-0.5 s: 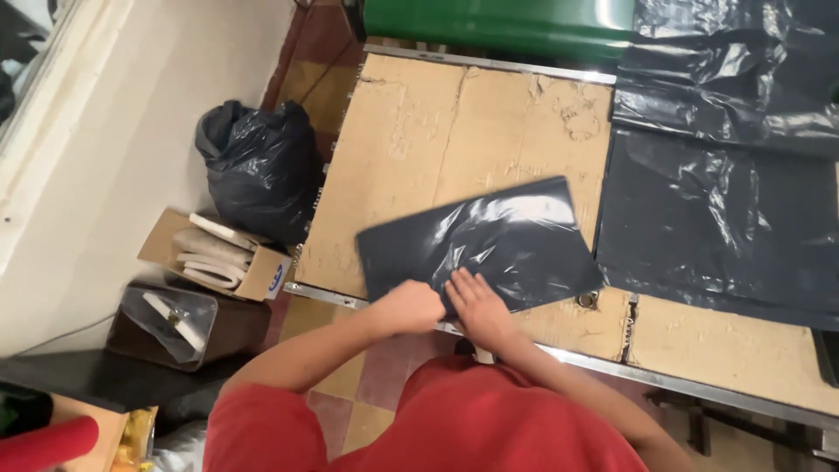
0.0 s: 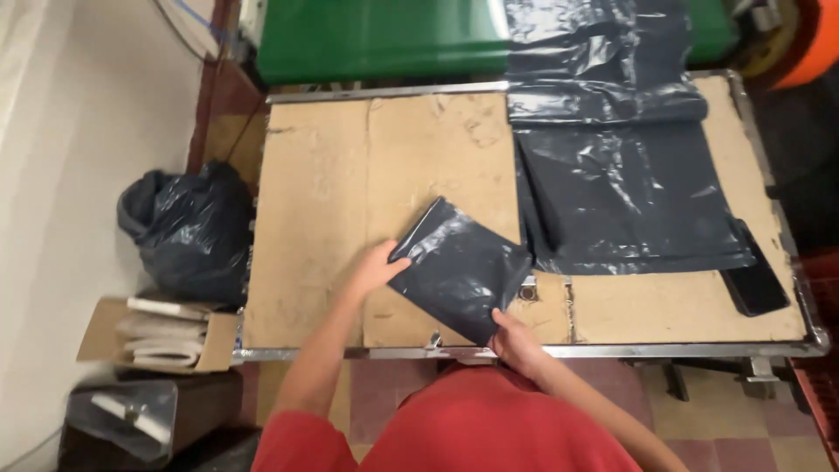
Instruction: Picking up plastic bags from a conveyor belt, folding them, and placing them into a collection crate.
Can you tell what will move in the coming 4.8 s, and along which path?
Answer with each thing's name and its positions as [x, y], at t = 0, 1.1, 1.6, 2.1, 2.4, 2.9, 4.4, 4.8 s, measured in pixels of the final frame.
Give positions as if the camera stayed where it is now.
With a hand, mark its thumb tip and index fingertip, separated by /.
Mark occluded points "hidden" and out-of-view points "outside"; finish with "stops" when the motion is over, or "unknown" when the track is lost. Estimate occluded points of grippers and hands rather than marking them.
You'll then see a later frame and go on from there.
black plastic bag: [460, 270] [415, 247] stops
black plastic bag: [610, 131] [633, 105] [644, 142] [671, 227] [585, 191] [586, 196] [594, 247] [647, 262]
left hand: [406, 257]/[400, 251] [577, 270]/[571, 207] [562, 275]/[551, 257] [585, 232]/[585, 197] [490, 98]/[488, 121] [533, 148]/[517, 128] [536, 309]/[530, 305] [641, 220]/[619, 249]
right hand: [487, 302]/[481, 307] [714, 155]/[729, 138] outside/[829, 214] outside [676, 128]/[683, 130] [645, 132]/[668, 125] [578, 328]/[577, 270] [630, 332]/[616, 328]

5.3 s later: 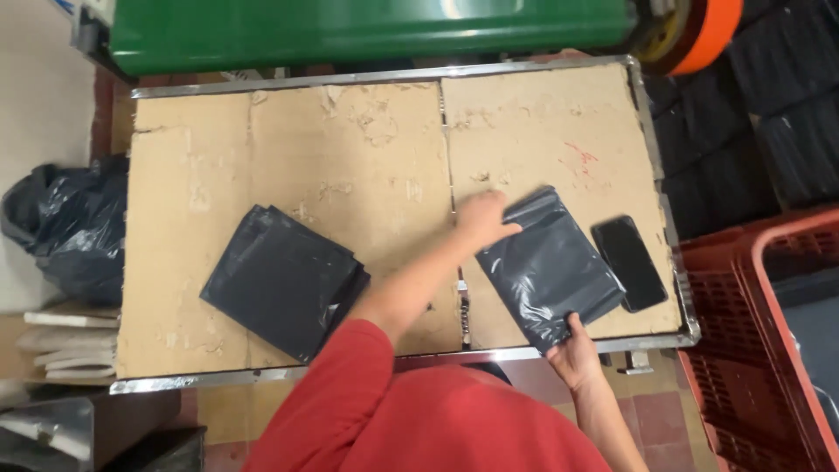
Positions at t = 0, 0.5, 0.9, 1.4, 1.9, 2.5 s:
black plastic bag: [551, 269] [489, 284] [264, 276] [285, 284] [389, 324] outside
left hand: [523, 228]/[502, 208] [408, 292]/[391, 283] [214, 249]/[196, 252] [264, 256]/[242, 242] [333, 302]/[312, 277] [827, 356]/[809, 330]
right hand: [572, 305]/[551, 308] [504, 283]/[506, 262] [319, 290]/[325, 281] [324, 289]/[349, 244] [427, 314]/[434, 295] outside

